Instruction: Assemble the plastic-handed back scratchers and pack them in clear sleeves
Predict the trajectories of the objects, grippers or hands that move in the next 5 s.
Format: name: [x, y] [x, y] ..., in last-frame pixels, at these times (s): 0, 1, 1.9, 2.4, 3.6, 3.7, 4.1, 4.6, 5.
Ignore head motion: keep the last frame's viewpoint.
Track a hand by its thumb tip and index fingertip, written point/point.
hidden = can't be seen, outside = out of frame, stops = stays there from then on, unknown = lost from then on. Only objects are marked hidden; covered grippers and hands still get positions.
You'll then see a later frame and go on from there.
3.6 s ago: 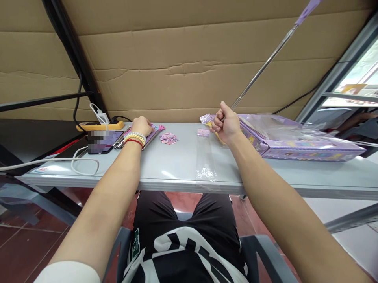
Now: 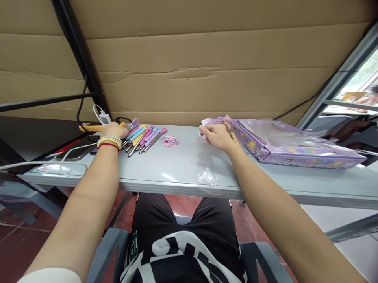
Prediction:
clear plastic sleeve: [207, 163] [207, 163] [207, 163] [207, 163] [207, 163] [207, 163] [207, 163] [207, 163] [217, 177]
right hand: [199, 126]/[203, 138] [197, 129]/[202, 141] [196, 130]/[202, 142] [196, 131]/[201, 142] [199, 128]/[203, 139] [200, 128]/[204, 139] [204, 135]/[206, 137] [201, 141]/[203, 132] [196, 143]/[198, 140]

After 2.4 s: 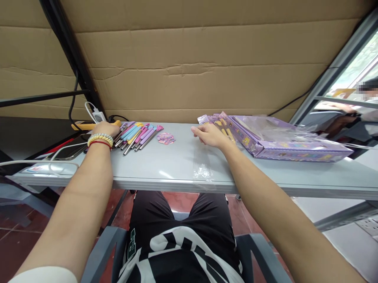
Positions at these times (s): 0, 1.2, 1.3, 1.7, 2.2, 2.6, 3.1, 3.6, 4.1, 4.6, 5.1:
clear plastic sleeve: [203, 160] [203, 160] [203, 160] [203, 160] [203, 160] [212, 173] [176, 185] [163, 183] [180, 182] [184, 182] [181, 181]
small purple label card: [198, 133] [198, 133] [198, 133] [198, 133] [198, 133] [192, 139] [192, 145] [192, 138] [188, 134] [189, 136] [192, 131]
right hand: [191, 127]/[197, 139] [194, 125]/[199, 136] [195, 125]/[199, 136] [200, 132]/[202, 134] [197, 138]/[199, 129] [191, 140]/[193, 137] [193, 144]/[194, 146] [190, 131]/[191, 133] [192, 136]/[192, 134] [198, 133]/[193, 131] [197, 125]/[198, 129]

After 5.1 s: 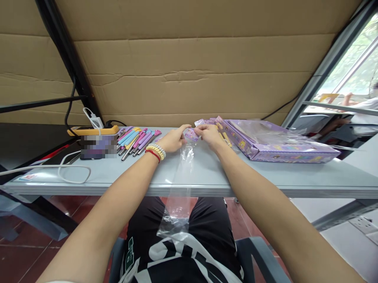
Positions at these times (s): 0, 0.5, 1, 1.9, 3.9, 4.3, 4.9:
clear plastic sleeve: [180, 186] [205, 169] [205, 170] [211, 165] hidden [260, 129] [260, 129]
small purple label card: [190, 135] [187, 139] [163, 133] hidden hidden hidden hidden
yellow telescopic back scratcher: hidden hidden hidden hidden [208, 135] [208, 135] [196, 128]
yellow handle grip: hidden hidden hidden hidden [213, 141] [213, 141] [201, 139]
clear plastic sleeve: hidden hidden hidden hidden [207, 133] [207, 133] [195, 125]
left hand: [184, 142]/[190, 128] [180, 136]/[180, 128] [159, 133]/[161, 134] [185, 136]/[184, 137] [173, 131]/[173, 131] [173, 132]/[173, 132] [174, 138]/[174, 139]
right hand: [194, 130]/[196, 133] [187, 132]/[193, 138] [186, 142]/[190, 143] [186, 141]/[191, 139] unknown

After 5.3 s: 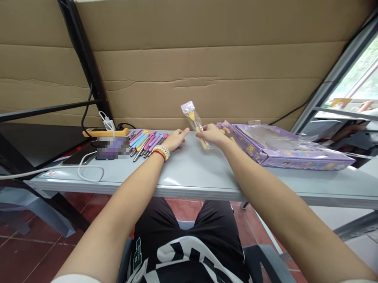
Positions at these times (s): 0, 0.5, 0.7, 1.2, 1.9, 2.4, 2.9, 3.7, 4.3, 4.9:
yellow telescopic back scratcher: [197, 127] [188, 128] [175, 121] [172, 124] [177, 124] [182, 124] [227, 109] [184, 123] [210, 126] [207, 126]
yellow handle grip: [203, 142] [193, 148] [187, 135] [187, 132] [188, 128] [198, 127] [238, 117] [197, 128] hidden hidden
clear plastic sleeve: [196, 124] [187, 123] [171, 118] [168, 120] [173, 124] [172, 124] [176, 126] [209, 162] stops
left hand: [190, 130]/[186, 138] [197, 135]/[192, 133] [185, 126]/[179, 125] [181, 124]/[175, 125] [175, 118]/[173, 123] [159, 115]/[160, 119] [163, 118]/[159, 121] [188, 121]/[191, 128] [202, 133]/[201, 141] [202, 131]/[192, 142]
right hand: [197, 137]/[200, 137] [185, 143]/[189, 136] [191, 148]/[192, 128] [195, 139]/[193, 138] [198, 132]/[199, 138] [204, 128]/[205, 132] [245, 118]/[246, 122] [203, 130]/[207, 130] [213, 111]/[206, 125] [204, 118]/[206, 124]

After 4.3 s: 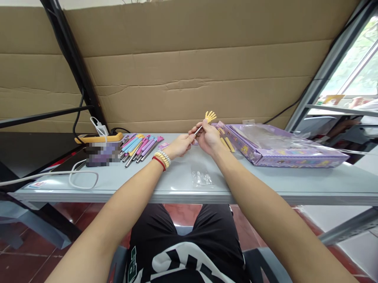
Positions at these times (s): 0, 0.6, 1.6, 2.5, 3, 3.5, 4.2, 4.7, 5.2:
yellow telescopic back scratcher: [200, 128] [197, 128] [233, 119] [239, 119] [261, 115] [246, 105] [231, 99] [229, 117] [209, 130]
yellow handle grip: hidden hidden [195, 142] hidden hidden [137, 126] [141, 139] [137, 145] [137, 145]
left hand: [194, 134]/[193, 144] [193, 133]/[184, 144] [206, 146]/[193, 151] [203, 146]/[186, 150] [176, 133]/[172, 141] [141, 128]/[137, 127] [141, 126]/[141, 127] [190, 136]/[185, 147] [187, 136]/[178, 148]
right hand: [204, 112]/[198, 127] [195, 119]/[198, 126] [197, 124]/[213, 132] [208, 117]/[216, 130] [236, 107]/[235, 123] [216, 113]/[223, 124] [207, 113]/[214, 127] [230, 104]/[216, 122] [234, 109]/[226, 121]

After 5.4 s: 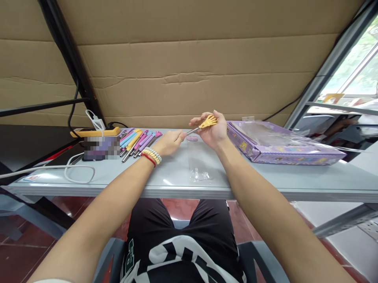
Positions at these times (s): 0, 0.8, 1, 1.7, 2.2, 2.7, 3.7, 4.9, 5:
yellow telescopic back scratcher: [200, 127] [140, 133] [141, 134] stops
clear plastic sleeve: [199, 160] [199, 160] [199, 160] [199, 160] [199, 160] [199, 160] [167, 178] [170, 186] [166, 185]
left hand: [188, 134]/[182, 143] [141, 139]/[137, 139] [142, 140]/[139, 140] [144, 126]/[143, 126] [172, 136]/[175, 136] [179, 143]/[179, 140] [188, 151]/[184, 143] [185, 146]/[186, 139] [185, 146]/[187, 137]
right hand: [213, 104]/[204, 119] [208, 104]/[197, 121] [204, 106]/[195, 123] [199, 111]/[192, 129] [190, 130]/[194, 138] [190, 146]/[194, 134] [189, 147]/[187, 146] [185, 141]/[189, 143] [184, 140]/[189, 141]

